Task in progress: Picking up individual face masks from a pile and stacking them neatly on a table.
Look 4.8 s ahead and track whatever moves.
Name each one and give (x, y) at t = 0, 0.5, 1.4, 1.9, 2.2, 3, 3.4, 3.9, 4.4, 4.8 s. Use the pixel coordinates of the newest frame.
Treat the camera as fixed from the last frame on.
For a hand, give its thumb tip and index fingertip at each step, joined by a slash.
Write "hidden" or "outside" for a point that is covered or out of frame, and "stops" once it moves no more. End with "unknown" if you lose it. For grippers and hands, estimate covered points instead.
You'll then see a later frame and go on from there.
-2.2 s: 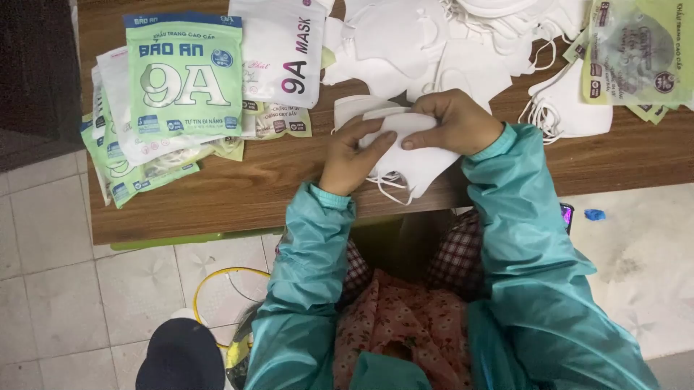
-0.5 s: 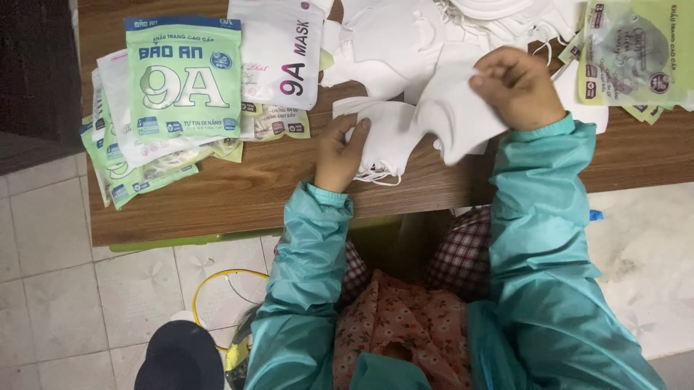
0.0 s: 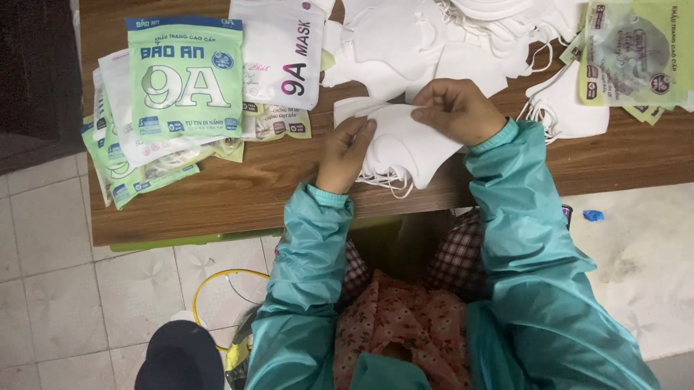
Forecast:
stack of white face masks: (382, 146) (383, 146) (385, 133) (387, 133) (387, 133) (378, 133) (381, 146) (386, 148) (394, 140) (391, 138)
white face mask: (468, 69) (468, 69) (468, 69) (455, 79) (455, 85) (431, 126) (409, 153) (410, 151) hidden hidden
white face mask: hidden hidden hidden hidden hidden hidden (468, 70) (468, 70) (468, 70) (453, 72)
right hand: (413, 114)/(411, 108) (410, 120)/(408, 114) (448, 88)/(467, 43) (453, 90)/(464, 64) (452, 93)/(470, 69) (427, 126)/(425, 98) (403, 134)/(403, 136) (402, 133)/(406, 137) (423, 104)/(421, 98) (449, 89)/(474, 35)

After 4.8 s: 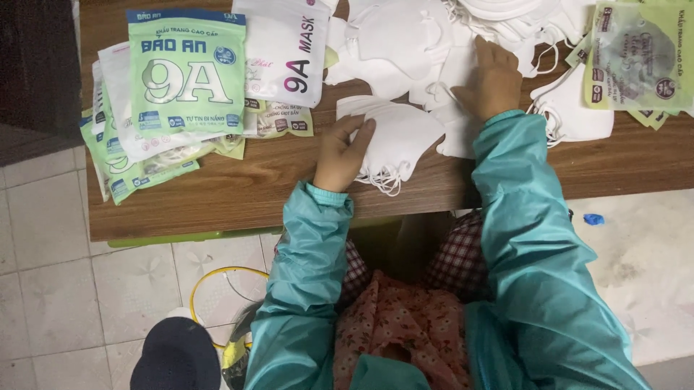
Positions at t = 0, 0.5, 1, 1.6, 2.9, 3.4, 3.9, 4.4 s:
stack of white face masks: (395, 139) (382, 137) (377, 139) (384, 142) (377, 123) (368, 120) (368, 121) (379, 135)
white face mask: (458, 74) (456, 78) (419, 144) (411, 147) hidden hidden hidden hidden
white face mask: (457, 132) (457, 132) hidden hidden (461, 128) (444, 128) (446, 109) (397, 129)
left hand: (371, 123)/(378, 130) (363, 121)/(365, 112) (371, 114)/(376, 109) (387, 126)/(390, 117) (349, 112)/(349, 97) (339, 109)/(335, 90) (342, 110)/(344, 99) (363, 118)/(364, 99)
right hand: (453, 90)/(479, 36) (483, 59)/(486, 55) (409, 121)/(407, 115) (400, 126)/(400, 119) (474, 122)/(492, 94) (484, 105)/(462, 104) (482, 82)/(488, 80) (424, 100)/(429, 100)

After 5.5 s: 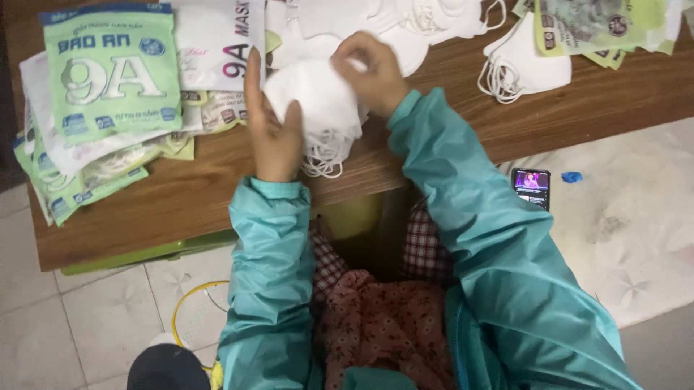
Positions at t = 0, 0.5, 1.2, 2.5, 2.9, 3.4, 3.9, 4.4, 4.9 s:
stack of white face masks: (312, 104) (237, 92) (292, 105) (372, 112) (363, 110) (364, 112) (359, 114) (360, 117) (363, 120)
bundle of white face masks: hidden (290, 142) (419, 85) (410, 81) stops
white face mask: hidden hidden hidden hidden (448, 76) (450, 74) (427, 86) (429, 87) (391, 118)
left hand: (294, 108)/(250, 52) (212, 105)/(200, 88) (266, 103)/(266, 88) (348, 100)/(355, 96) (336, 101)/(340, 94) (340, 103)/(342, 96) (344, 102)/(350, 98) (344, 104)/(350, 110) (349, 104)/(361, 106)
right hand: (333, 59)/(338, 58) (324, 135)/(337, 80) (446, 78)/(469, 39) (398, 68)/(400, 61) (452, 79)/(455, 42) (454, 73)/(460, 39) (437, 65)/(442, 54) (444, 58)/(447, 51) (399, 96)/(401, 86)

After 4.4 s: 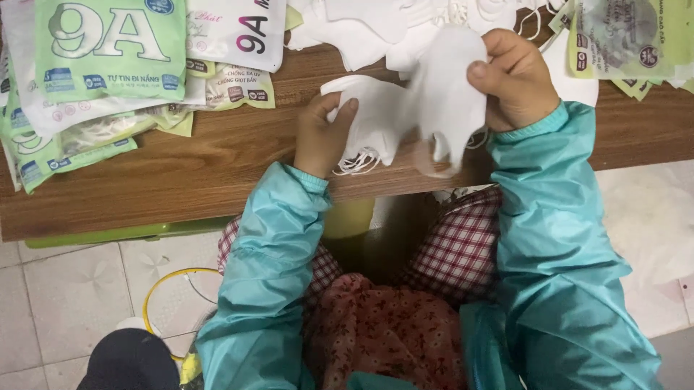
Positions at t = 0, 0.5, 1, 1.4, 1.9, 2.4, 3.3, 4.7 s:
white face mask: (449, 95) (402, 122) (397, 127) hidden hidden hidden hidden hidden
left hand: (354, 101)/(359, 108) (360, 102)/(373, 106) (365, 105)/(377, 108) (352, 99)/(365, 105) (340, 90)/(343, 115) (340, 91)/(344, 114) (341, 91)/(348, 112) (343, 92)/(351, 106)
right hand: (470, 67)/(473, 60) (414, 100)/(417, 90) (405, 106)/(410, 94) (427, 81)/(428, 72) (461, 94)/(473, 54) (459, 94)/(472, 51) (462, 89)/(466, 58) (482, 45)/(481, 39)

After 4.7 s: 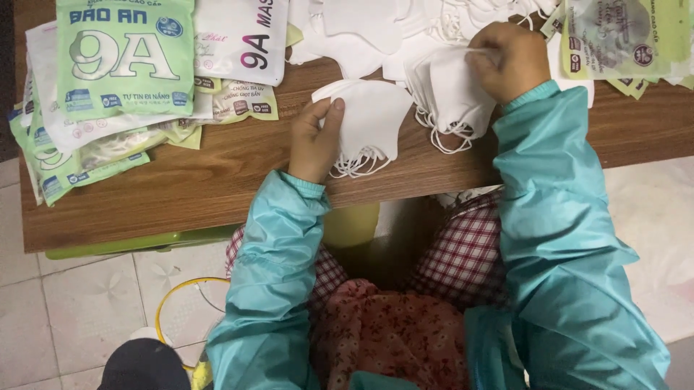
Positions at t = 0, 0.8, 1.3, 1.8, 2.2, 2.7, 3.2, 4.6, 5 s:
white face mask: (460, 89) (395, 130) (394, 134) hidden hidden hidden hidden hidden hidden
white face mask: hidden hidden hidden (449, 87) (451, 94) (427, 131) (395, 136) hidden hidden
white face mask: hidden hidden hidden hidden hidden hidden hidden (449, 86) (449, 104)
left hand: (340, 102)/(348, 116) (357, 111)/(367, 117) (359, 113)/(368, 117) (340, 102)/(349, 104) (339, 103)/(347, 103) (352, 107)/(359, 113) (362, 115)/(369, 114) (334, 99)/(340, 93) (338, 103)/(343, 95)
right hand: (473, 53)/(472, 47) (393, 102)/(396, 97) (390, 105)/(391, 99) (454, 98)/(453, 59) (456, 81)/(460, 70) (426, 96)/(430, 91) (393, 103)/(397, 94) (459, 94)/(462, 71) (457, 77)/(461, 66)

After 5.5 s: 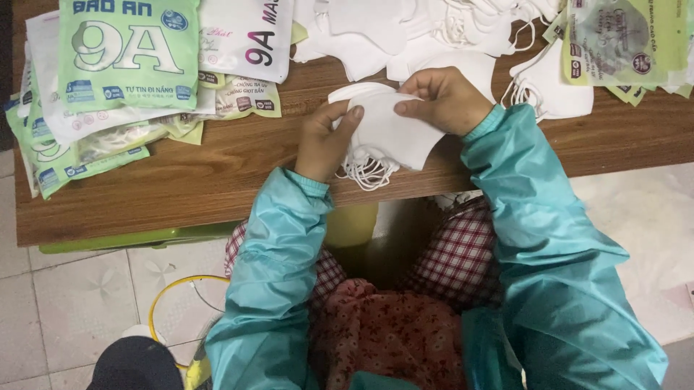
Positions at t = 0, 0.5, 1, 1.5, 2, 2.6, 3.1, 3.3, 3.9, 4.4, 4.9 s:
stack of white face masks: (371, 128) (371, 128) (363, 110) (349, 100) (375, 121) (366, 120) (368, 123) (371, 122) (373, 114) (367, 108) (365, 111)
white face mask: hidden hidden hidden hidden (448, 79) (450, 91) (385, 118) (386, 117) (379, 111) hidden hidden
left hand: (360, 110)/(365, 104) (361, 111)/(366, 103) (331, 92)/(336, 87) (324, 93)/(326, 81) (346, 100)/(352, 98) (344, 100)/(341, 99) (348, 101)/(352, 92) (353, 103)/(354, 91) (347, 100)/(348, 84) (345, 107)/(352, 97) (346, 107)/(350, 96)
right hand: (396, 109)/(395, 100) (388, 106)/(388, 100) (377, 119)/(368, 97) (448, 69)/(449, 61) (447, 100)/(459, 35) (450, 77)/(463, 60) (384, 99)/(388, 88) (383, 101)/(387, 89) (379, 117)/(375, 58) (435, 51)/(428, 47) (442, 90)/(447, 50)

